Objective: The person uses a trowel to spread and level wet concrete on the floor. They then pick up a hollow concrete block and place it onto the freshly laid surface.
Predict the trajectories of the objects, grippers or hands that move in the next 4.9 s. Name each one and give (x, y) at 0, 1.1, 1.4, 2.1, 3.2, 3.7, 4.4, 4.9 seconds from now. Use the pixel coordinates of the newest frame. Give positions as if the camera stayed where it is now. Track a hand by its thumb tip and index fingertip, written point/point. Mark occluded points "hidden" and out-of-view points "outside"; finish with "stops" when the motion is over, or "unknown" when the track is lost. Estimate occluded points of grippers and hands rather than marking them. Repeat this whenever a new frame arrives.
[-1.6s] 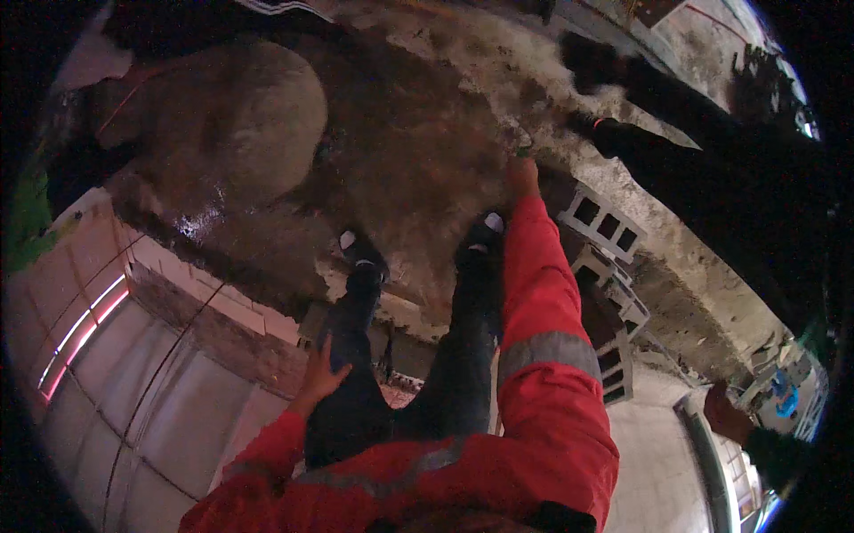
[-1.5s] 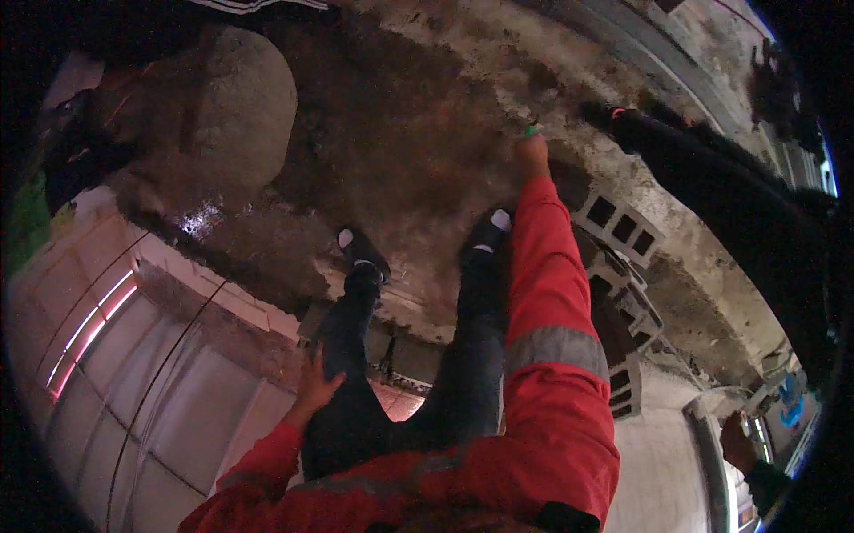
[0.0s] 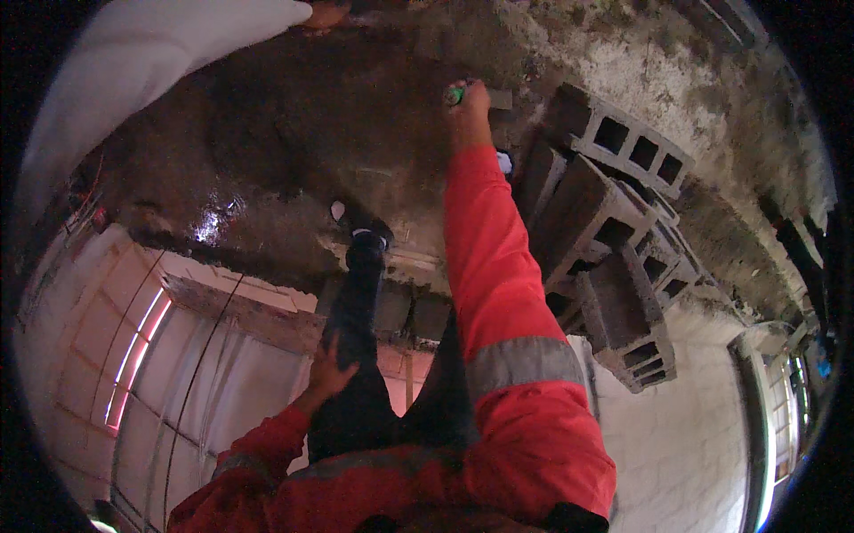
trowel with green handle: (480, 97) (539, 73) (539, 62) (529, 103) (353, 192) (265, 264) (289, 276) (308, 283)
left hand: (357, 365)/(336, 328) (358, 364)/(336, 326) (358, 365)/(336, 327) (371, 366)/(348, 326) (364, 354)/(347, 338) (325, 355)/(330, 343) (308, 356)/(317, 345) (304, 353)/(316, 342)
right hand: (480, 80)/(476, 80) (514, 78)/(512, 85) (519, 76)/(522, 85) (518, 103)/(518, 110) (353, 200)/(358, 197) (276, 265)/(278, 262) (298, 280)/(299, 278) (320, 290)/(320, 289)

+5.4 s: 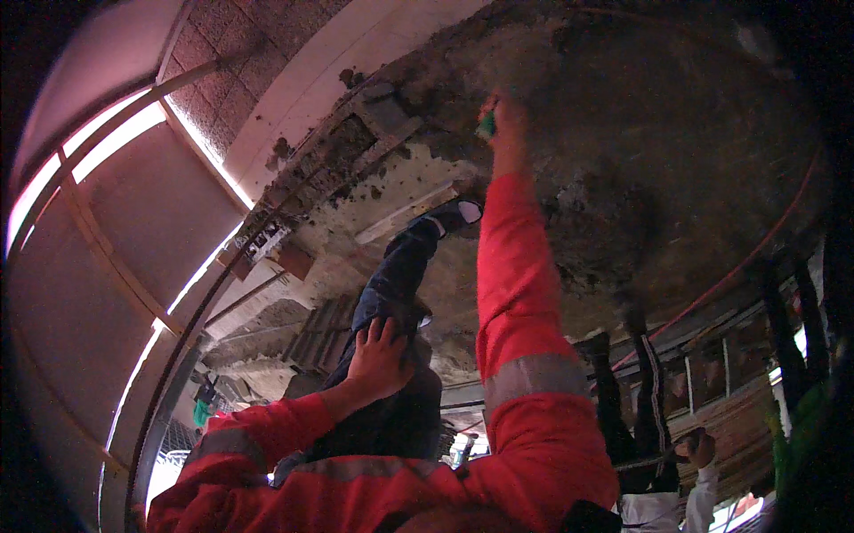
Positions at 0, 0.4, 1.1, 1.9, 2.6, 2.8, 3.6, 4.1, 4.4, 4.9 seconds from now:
trowel with green handle: (507, 88) (593, 50) (460, 123) (551, 65) (506, 81) (458, 105) (539, 188) (445, 328) (430, 325) (462, 343)
left hand: (412, 365)/(402, 338) (414, 365)/(404, 338) (419, 369)/(408, 339) (416, 365)/(406, 337) (416, 368)/(407, 337) (413, 366)/(408, 334) (361, 350)/(365, 327) (357, 352)/(375, 339) (406, 374)/(426, 362) (447, 389)/(464, 369)
right hand: (492, 95)/(489, 103) (585, 42)/(583, 47) (441, 142)/(441, 148) (550, 62)/(547, 61) (479, 84)/(478, 88) (427, 111)/(428, 114) (513, 183)/(523, 187) (444, 321)/(439, 315) (435, 318)/(433, 314) (465, 342)/(467, 338)

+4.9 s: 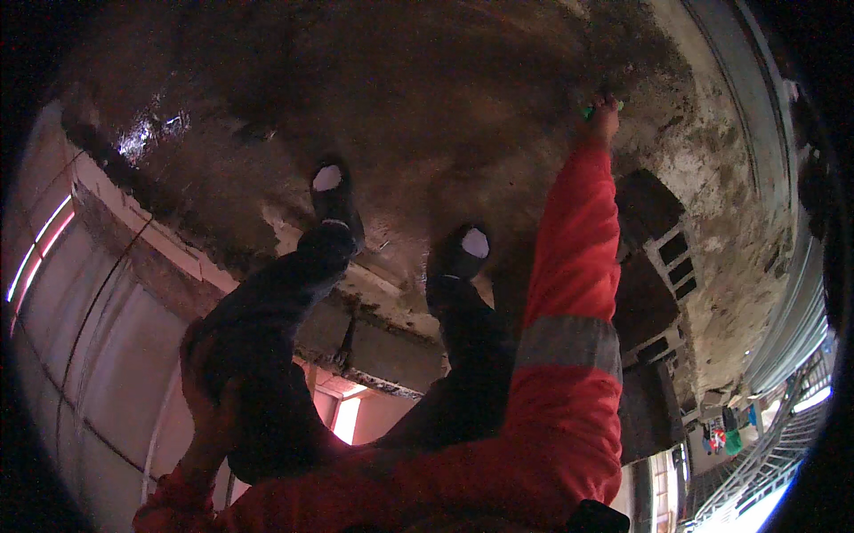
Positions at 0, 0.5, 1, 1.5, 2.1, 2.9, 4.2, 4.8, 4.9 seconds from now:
trowel with green handle: (617, 101) (609, 143) (312, 77) (101, 166) (102, 187) (147, 198) (109, 164) (96, 190) (102, 194)
left hand: (237, 380)/(214, 333) (310, 416)/(285, 387) (254, 382)/(236, 356) (159, 333)/(166, 309) (102, 262)/(119, 263) (93, 281)/(116, 283) (83, 263)/(106, 269) stops
right hand: (611, 96)/(606, 90) (598, 138)/(582, 135) (320, 102)/(330, 107) (109, 181)/(116, 176) (111, 195)/(114, 191) (149, 204)/(152, 200) (116, 171)/(117, 168) (99, 194)/(100, 194) (107, 202)/(108, 202)

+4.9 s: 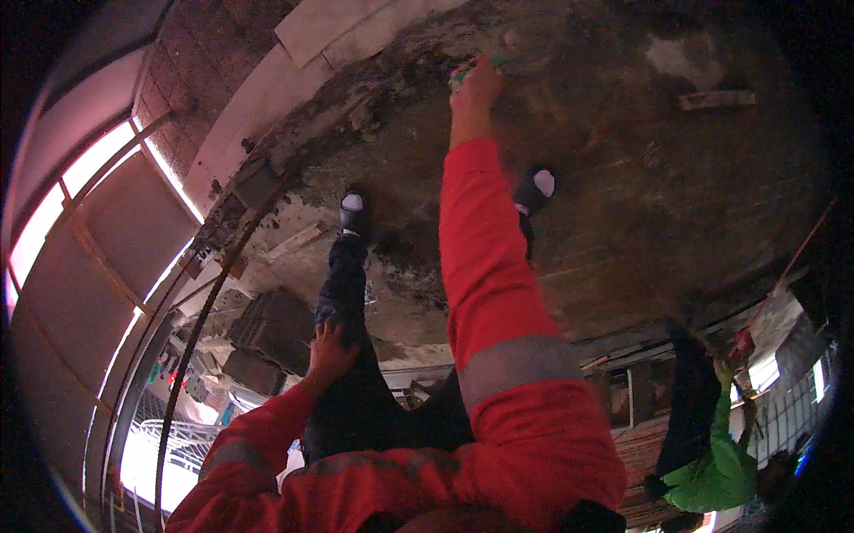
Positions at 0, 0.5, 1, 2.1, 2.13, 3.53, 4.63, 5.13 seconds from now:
trowel with green handle: (504, 59) (416, 102) (539, 47) (631, 70) (592, 60) (352, 402) (361, 361) (370, 343)
left hand: (355, 347)/(341, 325) (348, 345)/(336, 323) (356, 344)/(342, 321) (352, 331)/(341, 310) (350, 326)/(340, 306) (275, 318)/(289, 298) (281, 353)/(294, 343) (273, 353)/(288, 347)
right hand: (481, 57)/(477, 59) (390, 114)/(394, 115) (511, 52)/(513, 54) (555, 54)/(566, 54) (546, 51)/(557, 49) (345, 396)/(339, 395) (356, 354)/(353, 352) (366, 339)/(366, 336)

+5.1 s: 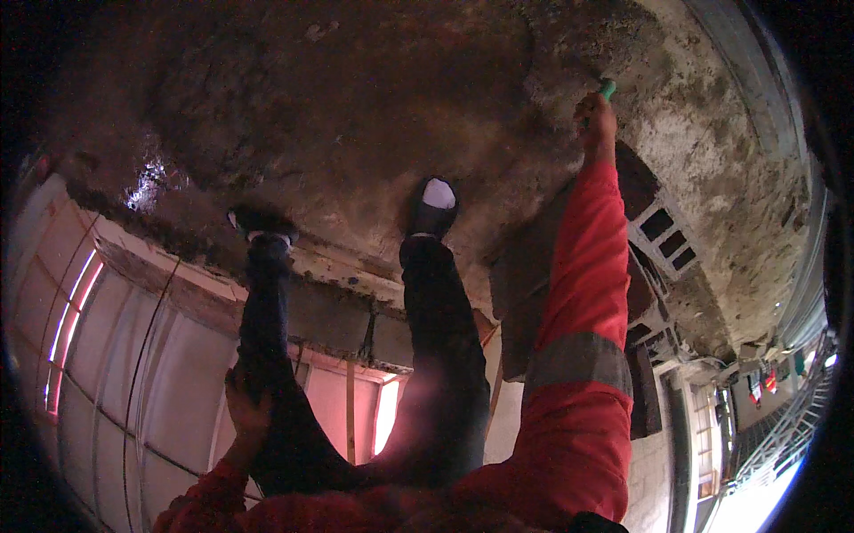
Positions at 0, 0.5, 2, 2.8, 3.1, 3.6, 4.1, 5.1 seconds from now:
trowel with green handle: (610, 83) (563, 117) (39, 211) (68, 209) (90, 209) (97, 202) (105, 202) (78, 200)
left hand: (268, 392)/(240, 368) (260, 378)/(237, 360) (115, 291)/(123, 285) (81, 297)/(88, 299) (59, 289)/(60, 292) (47, 290)/(47, 286) stops
right hand: (596, 93)/(587, 95) (561, 121)/(550, 116) (43, 220)/(46, 216) (71, 215)/(73, 211) (93, 215)/(94, 212) (100, 209)/(102, 206) (108, 211)/(110, 208) (81, 203)/(83, 201)

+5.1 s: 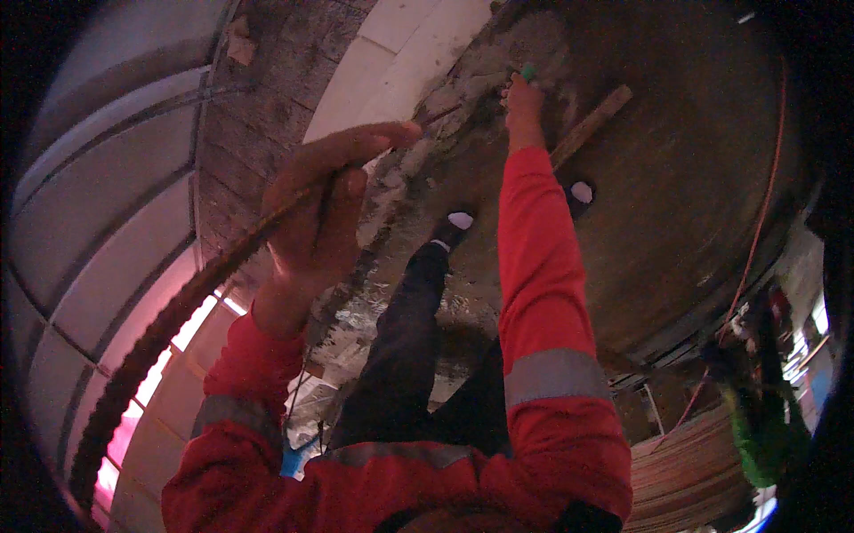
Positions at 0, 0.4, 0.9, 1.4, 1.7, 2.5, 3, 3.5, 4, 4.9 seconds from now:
trowel with green handle: (532, 61) (555, 28) outside (656, 2) (628, 76) (610, 309) (496, 345) (541, 350) (448, 425) (419, 400)
left hand: (356, 167)/(383, 145) (340, 189)/(353, 148) (335, 188)/(342, 157) (340, 182)/(347, 157) (341, 163)/(351, 141) (397, 350)/(387, 335) (491, 460)/(491, 452) (534, 470)/(533, 464) (496, 474)/(492, 470) (448, 449)/(447, 441)
right hand: (516, 73)/(514, 78) (543, 40)/(542, 44) (583, 5)/outside (627, 29)/(633, 12) (589, 89)/(595, 78) (604, 319)/(603, 318) (507, 352)/(510, 351) (536, 346)/(542, 349) (462, 431)/(458, 422) (428, 401)/(425, 397)

